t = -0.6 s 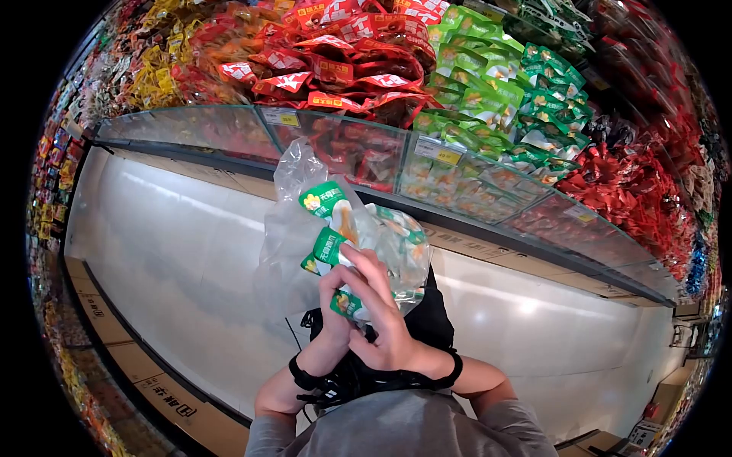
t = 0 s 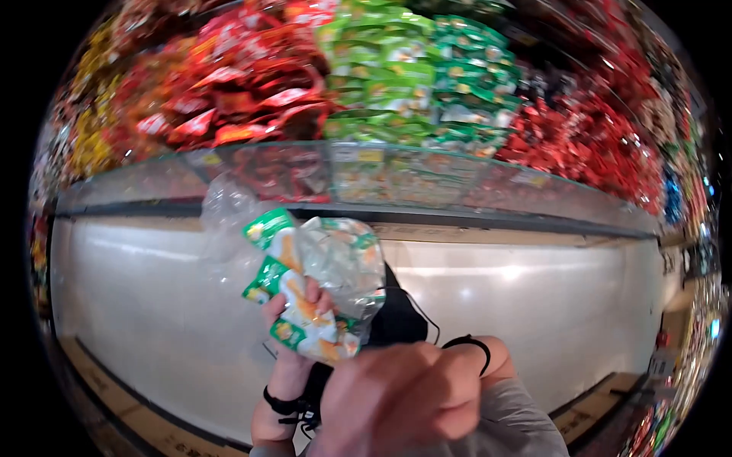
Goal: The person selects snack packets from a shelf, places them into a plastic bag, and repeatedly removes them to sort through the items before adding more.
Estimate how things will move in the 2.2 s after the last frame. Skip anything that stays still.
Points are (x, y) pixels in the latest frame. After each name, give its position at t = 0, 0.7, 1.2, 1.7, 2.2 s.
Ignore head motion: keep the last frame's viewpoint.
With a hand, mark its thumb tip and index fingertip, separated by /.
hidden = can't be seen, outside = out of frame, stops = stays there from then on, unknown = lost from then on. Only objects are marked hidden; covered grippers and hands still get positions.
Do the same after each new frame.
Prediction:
green and white snack packet: (278, 238) (304, 248) (335, 261) (444, 167) (508, 30)
bunch of green and white snack packets: (300, 313) (318, 336) (323, 346) (331, 338) (324, 322)
clear plastic bag of snacks: (315, 260) (332, 268) (279, 275) (307, 261) (313, 253)
left hand: (275, 293)/(307, 298) (293, 321)/(329, 312) (305, 335)/(346, 324) (314, 316)/(362, 290) (310, 305)/(349, 271)
right hand: (394, 443)/(362, 456) outside (349, 264)/(352, 194) (459, 171)/(469, 129) (511, 26)/(514, 21)

